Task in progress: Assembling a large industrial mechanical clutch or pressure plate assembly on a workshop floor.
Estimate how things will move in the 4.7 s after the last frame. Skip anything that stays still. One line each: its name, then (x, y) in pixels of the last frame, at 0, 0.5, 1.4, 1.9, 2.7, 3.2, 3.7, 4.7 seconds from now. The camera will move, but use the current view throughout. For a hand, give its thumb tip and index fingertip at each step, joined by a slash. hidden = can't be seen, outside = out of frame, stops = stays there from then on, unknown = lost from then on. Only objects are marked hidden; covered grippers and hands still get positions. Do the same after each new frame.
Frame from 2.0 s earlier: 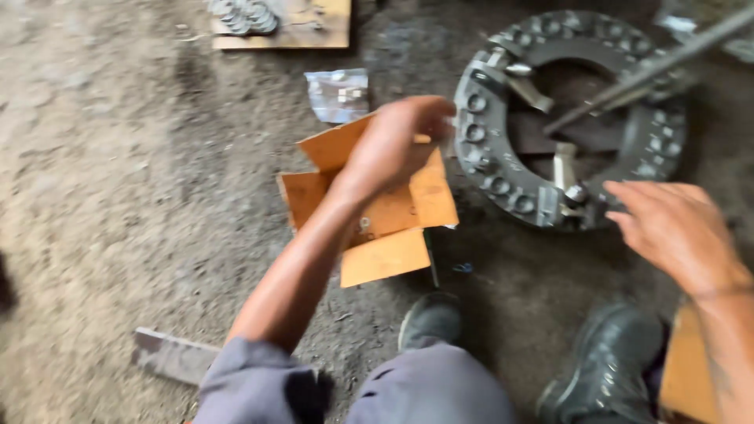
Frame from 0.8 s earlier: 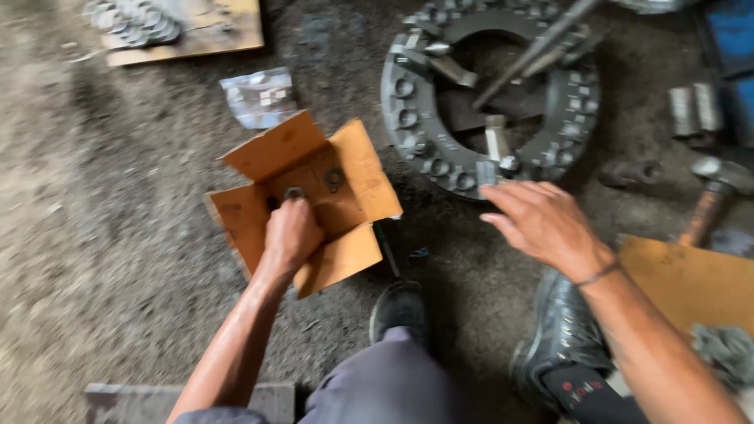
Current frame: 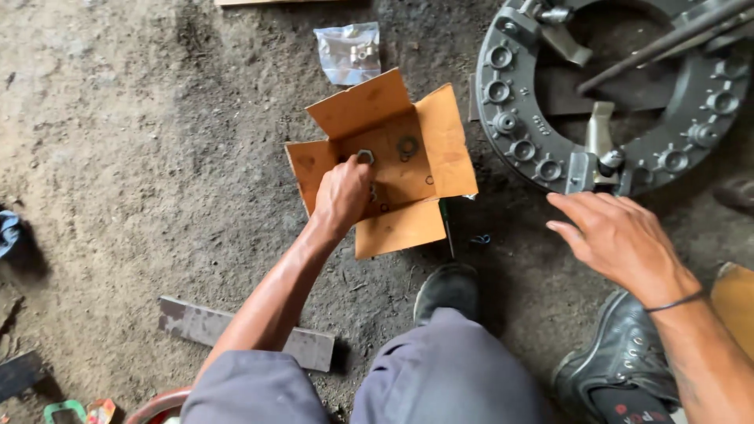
small silver washer: hidden hidden (555, 210) (586, 180) (597, 181) hidden hidden hidden
left hand: (362, 179)/(365, 176) (383, 179)/(383, 178) (538, 209)/(540, 204) (588, 183)/(583, 178) (596, 185)/(595, 174) (584, 195)/(581, 181) (383, 163)/(380, 161) (369, 192)/(371, 191)
right hand: (555, 226)/(556, 197) (567, 236)/(572, 207) (565, 221)/(571, 198) (604, 222)/(609, 213) (629, 216)/(634, 208) (644, 209)/(653, 194) (629, 215)/(637, 203) (631, 233)/(637, 224)

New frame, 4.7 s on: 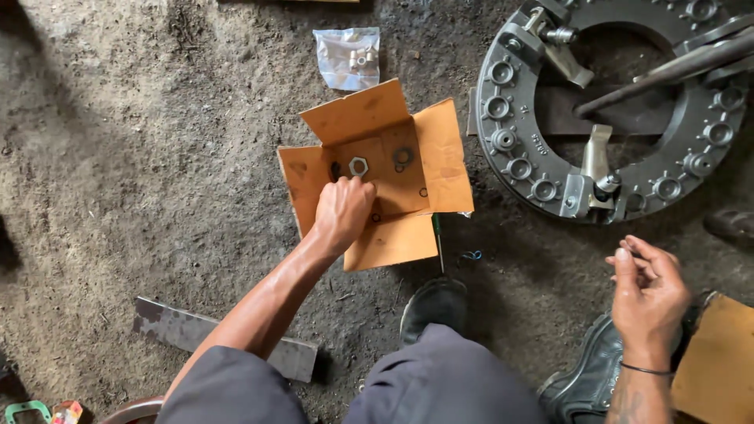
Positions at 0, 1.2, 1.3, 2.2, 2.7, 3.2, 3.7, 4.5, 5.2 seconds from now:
small black retaining clip: hidden (586, 238) (586, 238) (605, 218) (607, 216) (608, 212) (607, 213) hidden hidden
left hand: (359, 203)/(361, 202) (576, 237)/(576, 243) (575, 240)/(576, 245) (592, 227)/(607, 207) stops
right hand: (622, 253)/(628, 244) (591, 252)/(590, 247) (594, 248)/(590, 246) (602, 224)/(604, 225) (605, 222)/(611, 224) (606, 220)/(613, 221) (606, 220)/(612, 221) (620, 234)/(623, 232) (604, 229)/(610, 215)

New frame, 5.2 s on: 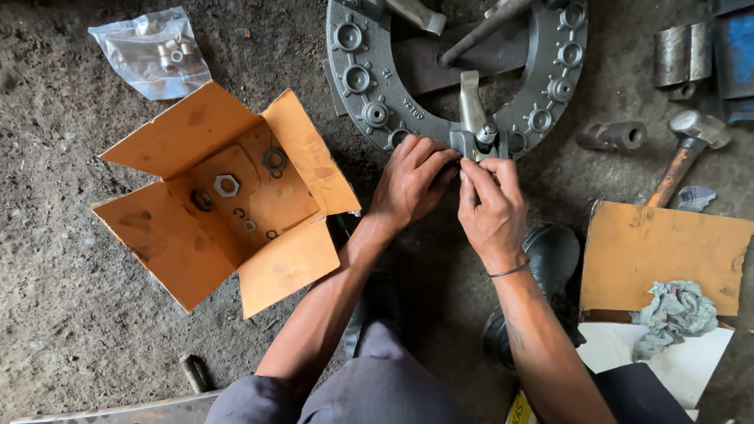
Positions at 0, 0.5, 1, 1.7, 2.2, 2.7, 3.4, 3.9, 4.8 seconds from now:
dark hollow steel cylinder tool: (611, 135) (611, 135) (599, 143) (482, 170) (480, 170) (483, 165) (477, 163) (442, 152) (399, 209)
left hand: (451, 173)/(455, 152) (458, 172)/(460, 152) (450, 174)/(451, 153) (446, 188)/(453, 149) (441, 184)/(453, 150) (450, 182)/(451, 129) (469, 184)/(467, 139) (448, 172)/(433, 129) (418, 233)/(391, 194)
right hand: (464, 174)/(465, 160) (630, 161)/(693, 154) (592, 147)/(631, 133) (475, 179)/(512, 147) (470, 179)/(508, 146) (470, 174)/(509, 140) (619, 147)/(599, 69) (592, 108)/(588, 66) (446, 169)/(447, 146)

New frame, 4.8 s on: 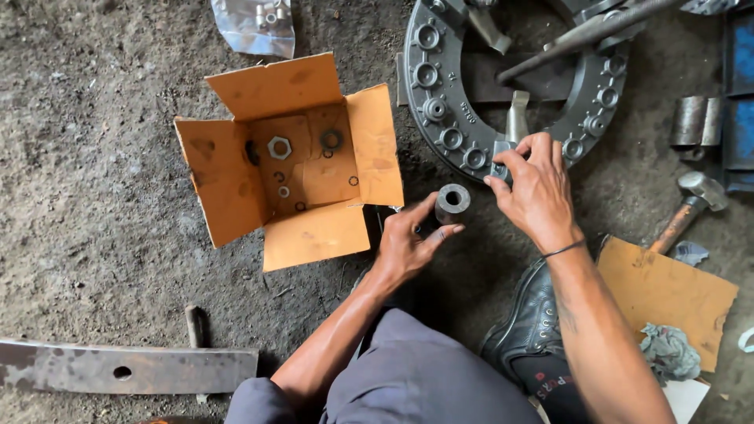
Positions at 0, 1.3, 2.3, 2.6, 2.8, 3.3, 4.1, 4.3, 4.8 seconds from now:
dark hollow steel cylinder tool: (451, 203) (470, 196) (504, 159) (505, 163) (502, 159) (504, 159) (498, 163) (487, 174) (443, 212)
left hand: (457, 231)/(439, 192) (469, 218)/(460, 177) (503, 182)/(509, 142) (503, 183)/(509, 145) (503, 181)/(508, 144) (505, 182)/(509, 140) (489, 186)/(496, 145) (488, 196)/(486, 156) (453, 236)/(445, 206)
right hand: (491, 182)/(498, 161) (517, 183)/(520, 165) (579, 196)/(597, 178) (583, 181)/(604, 160) (580, 184)/(601, 164) (579, 187)/(599, 167) (541, 112)/(567, 64) (576, 158)/(594, 140) (500, 182)/(557, 166)

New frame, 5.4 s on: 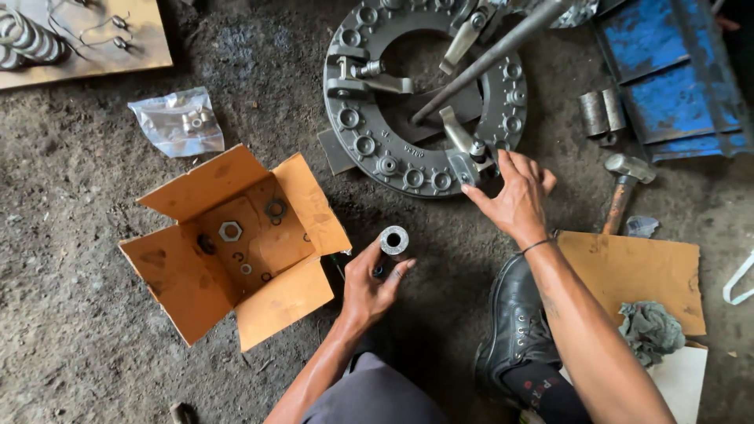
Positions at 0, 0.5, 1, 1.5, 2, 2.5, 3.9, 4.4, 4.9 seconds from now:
round grey metal clutch pressure plate with three levers: (425, 92) (425, 92) (425, 92) (425, 92) (425, 92) (425, 92) (426, 100) (428, 109) (409, 115)
dark hollow steel cylinder tool: (394, 243) (393, 260) (377, 246) (422, 240) (425, 253) (427, 264) stops
left hand: (411, 263)/(393, 235) (411, 285)/(398, 264) (394, 271)/(380, 247) (418, 266)/(411, 226) (433, 257)/(431, 241) (377, 163)/(363, 148) (391, 107)/(373, 110) (401, 102)/(372, 108) (389, 115)/(362, 126)
right hand: (466, 191)/(501, 149) (340, 154)/(386, 121) (367, 197)/(397, 148) (436, 213)/(445, 180) (603, 250)/(595, 225) (441, 151)/(443, 126) (463, 125)/(484, 144) (455, 138)/(473, 158) (449, 136)/(469, 151)

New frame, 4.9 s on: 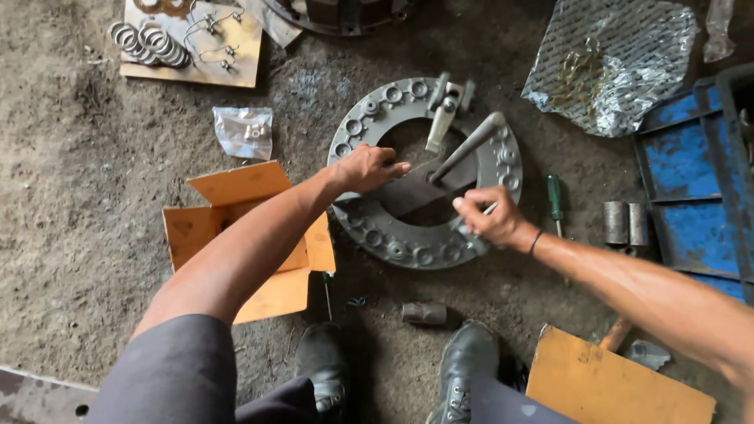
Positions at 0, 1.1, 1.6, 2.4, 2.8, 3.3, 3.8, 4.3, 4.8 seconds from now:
round grey metal clutch pressure plate with three levers: (424, 172) (418, 185) (414, 186) (423, 190) stops
small silver washer: (235, 256) (235, 256) (235, 256) hidden hidden hidden hidden (402, 269) (404, 269)
left hand: (409, 168)/(388, 171) (418, 210)/(405, 219) (415, 221)/(410, 218) (321, 248)/(321, 233) (227, 265)/(232, 262) (228, 278)/(228, 276) (350, 233)/(352, 224) (406, 273)/(402, 269) (406, 276)/(400, 266)
right hand: (456, 202)/(472, 223) (470, 164)/(476, 162) (448, 143)/(458, 137) (483, 295)/(484, 271) (461, 335)/(458, 302) (465, 345)/(460, 308) (501, 323)/(508, 296) (471, 297)/(477, 288) (442, 287)/(448, 267)

